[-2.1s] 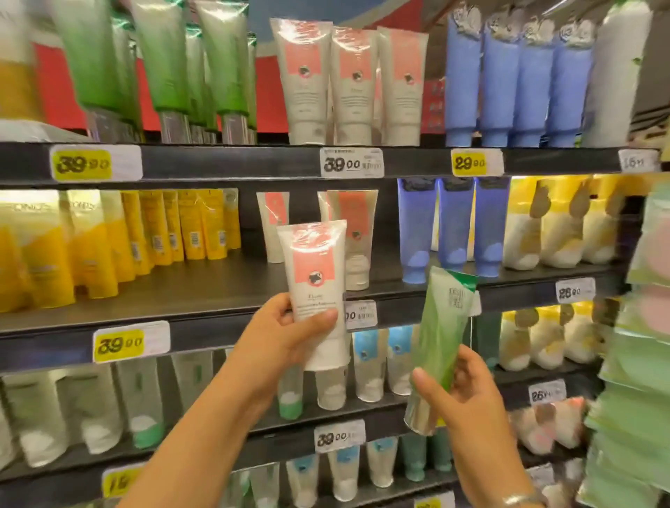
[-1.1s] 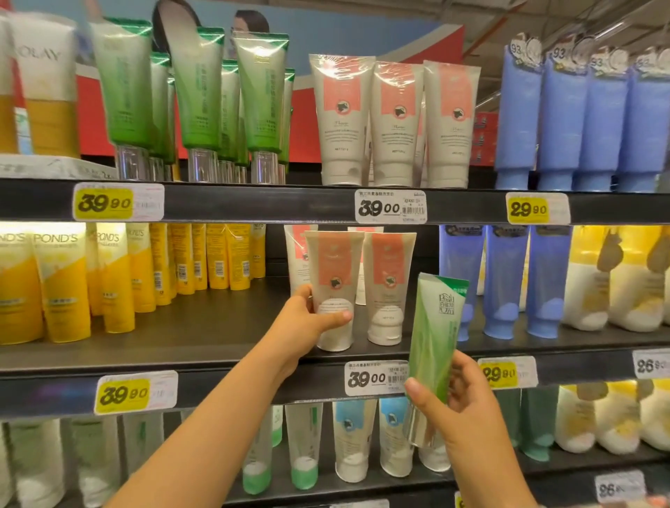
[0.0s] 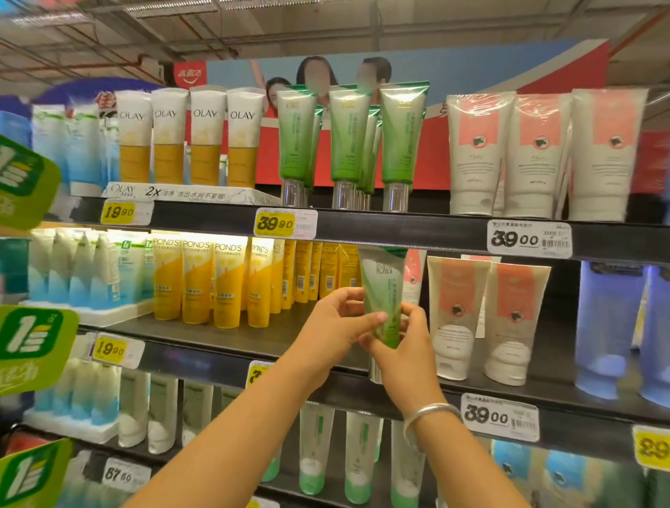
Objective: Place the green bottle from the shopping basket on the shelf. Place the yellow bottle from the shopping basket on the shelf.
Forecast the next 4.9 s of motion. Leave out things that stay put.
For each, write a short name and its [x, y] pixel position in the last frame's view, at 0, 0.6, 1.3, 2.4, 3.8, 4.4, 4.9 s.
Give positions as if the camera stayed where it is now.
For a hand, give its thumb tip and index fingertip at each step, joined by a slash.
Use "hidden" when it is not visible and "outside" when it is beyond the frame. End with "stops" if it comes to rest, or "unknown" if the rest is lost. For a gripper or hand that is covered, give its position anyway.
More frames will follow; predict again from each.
left hand: [387, 310]/[380, 287] [391, 305]/[382, 282] [390, 302]/[384, 281] outside unknown
right hand: [358, 329]/[384, 302] [370, 336]/[387, 308] [376, 331]/[393, 308] outside unknown

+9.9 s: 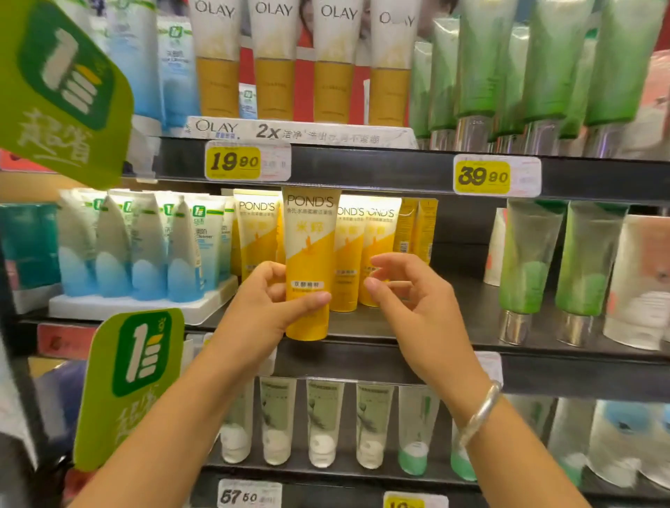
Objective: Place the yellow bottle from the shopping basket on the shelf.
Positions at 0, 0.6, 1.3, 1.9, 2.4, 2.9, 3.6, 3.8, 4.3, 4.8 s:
yellow Pond's tube: [309, 262] [252, 255] [250, 252] stops
left hand: [330, 296]/[308, 273] [268, 286]/[254, 265] [264, 285]/[235, 256] [318, 354]/[313, 347] outside unknown
right hand: [364, 278]/[363, 259] [243, 272]/[253, 252] [242, 263]/[254, 245] [350, 339]/[339, 340] outside unknown

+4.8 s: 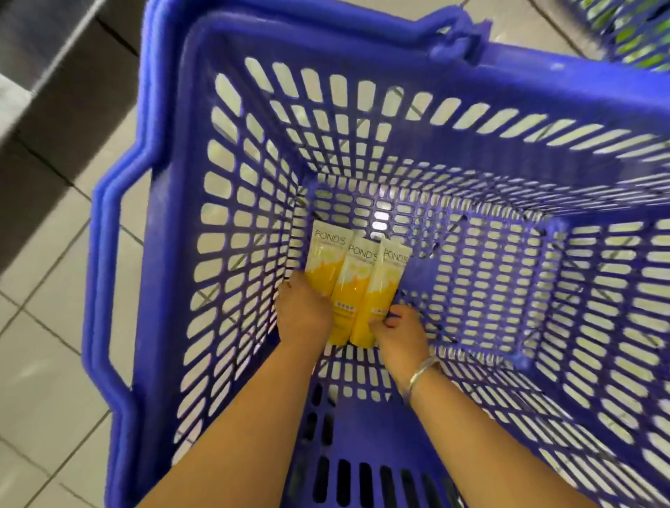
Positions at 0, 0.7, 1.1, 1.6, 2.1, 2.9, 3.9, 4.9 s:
yellow Pond's tube: [323, 267] [327, 267] [245, 304] hidden hidden hidden hidden hidden
yellow Pond's tube: [380, 292] [400, 293] [475, 311] hidden hidden hidden hidden hidden
left hand: [318, 296]/[299, 276] [338, 291]/[318, 290] [287, 345]/[296, 363] unknown
right hand: [369, 318]/[373, 319] [372, 300]/[394, 300] [420, 325]/[438, 320] unknown

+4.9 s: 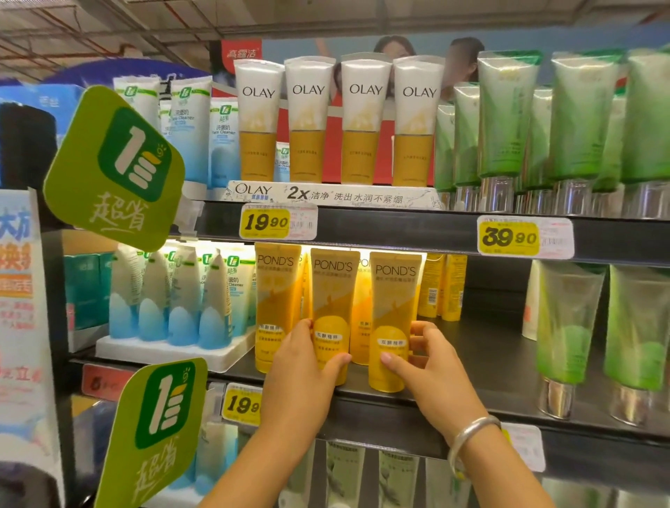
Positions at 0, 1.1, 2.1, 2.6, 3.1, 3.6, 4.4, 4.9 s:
yellow Pond's tube: [392, 319] [378, 314] stops
left hand: [351, 346]/[321, 314] [345, 344]/[304, 301] unknown
right hand: [376, 350]/[394, 323] [396, 347]/[401, 330] unknown

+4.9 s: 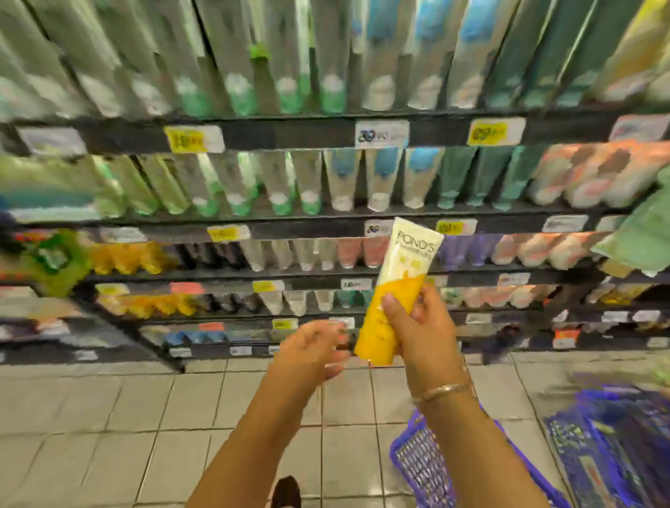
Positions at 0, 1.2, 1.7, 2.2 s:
yellow Pond's tube: [398, 291] outside outside outside
left hand: [337, 323]/[347, 325] outside outside outside
right hand: [383, 299]/[391, 282] outside outside outside

